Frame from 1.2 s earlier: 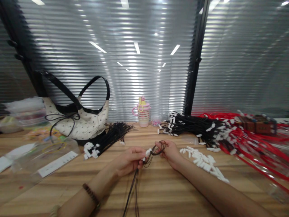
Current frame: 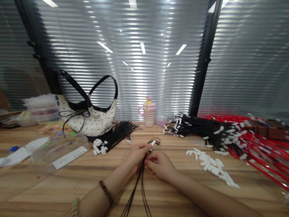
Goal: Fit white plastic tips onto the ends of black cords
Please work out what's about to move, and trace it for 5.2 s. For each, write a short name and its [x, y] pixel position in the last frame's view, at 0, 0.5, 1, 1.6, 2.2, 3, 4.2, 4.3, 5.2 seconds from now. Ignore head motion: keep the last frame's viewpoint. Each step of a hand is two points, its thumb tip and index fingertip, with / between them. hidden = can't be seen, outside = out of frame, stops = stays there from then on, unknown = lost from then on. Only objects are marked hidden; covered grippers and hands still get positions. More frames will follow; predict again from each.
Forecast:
left hand: [154, 146]/[152, 150] [150, 145]/[150, 149] stops
right hand: [146, 163]/[144, 167] [144, 157]/[144, 161] [144, 157]/[144, 164] [145, 154]/[145, 162] [145, 157]/[144, 160] [144, 161]/[142, 166] [143, 158]/[143, 163] stops

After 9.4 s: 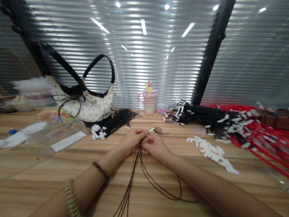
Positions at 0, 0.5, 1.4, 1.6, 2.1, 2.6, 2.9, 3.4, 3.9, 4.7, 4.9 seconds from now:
left hand: [151, 133]/[151, 136] [150, 132]/[151, 136] [151, 133]/[151, 137] [151, 132]/[151, 136] [151, 132]/[150, 136] [150, 132]/[150, 135] [150, 131]/[149, 135] [149, 130]/[148, 134] [149, 130]/[148, 134] [146, 131]/[145, 134] [145, 129]/[143, 132]

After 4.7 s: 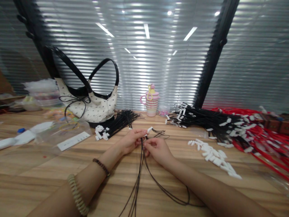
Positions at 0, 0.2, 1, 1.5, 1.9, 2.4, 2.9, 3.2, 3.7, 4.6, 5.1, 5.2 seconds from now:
right hand: [144, 144]/[143, 148] [145, 145]/[144, 146] [183, 124]/[177, 123] [179, 108]/[173, 110] [153, 141]/[152, 147] [154, 141]/[152, 145] [154, 141]/[152, 145] [154, 140]/[153, 144] [154, 140]/[155, 146] stops

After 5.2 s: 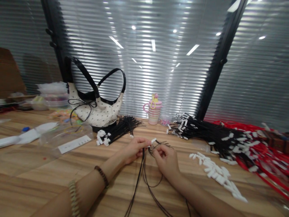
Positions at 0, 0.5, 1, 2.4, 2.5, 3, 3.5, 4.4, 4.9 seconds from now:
bunch of black cords with white tips: [144, 154] [144, 155] [143, 154] [148, 159] [148, 160] [145, 158] [147, 159] [147, 156] [148, 155]
left hand: [153, 142]/[151, 146] [153, 144]/[151, 148] [152, 143]/[151, 146] [157, 155]/[154, 159] [158, 156]/[155, 160] [155, 145]/[152, 150] stops
right hand: [156, 151]/[156, 157] [155, 151]/[155, 157] [156, 149]/[155, 154] [171, 130]/[160, 135] [168, 131]/[160, 132] [146, 157]/[144, 164] [148, 156]/[146, 162] [155, 149]/[150, 151] [182, 116]/[173, 113]

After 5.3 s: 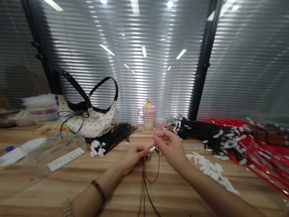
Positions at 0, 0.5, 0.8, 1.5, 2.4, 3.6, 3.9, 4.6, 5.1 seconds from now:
right hand: [154, 136]/[155, 138] [148, 155]/[151, 160] [149, 154]/[152, 159] [152, 155]/[153, 160] [151, 154]/[154, 159] [152, 154]/[154, 158] stops

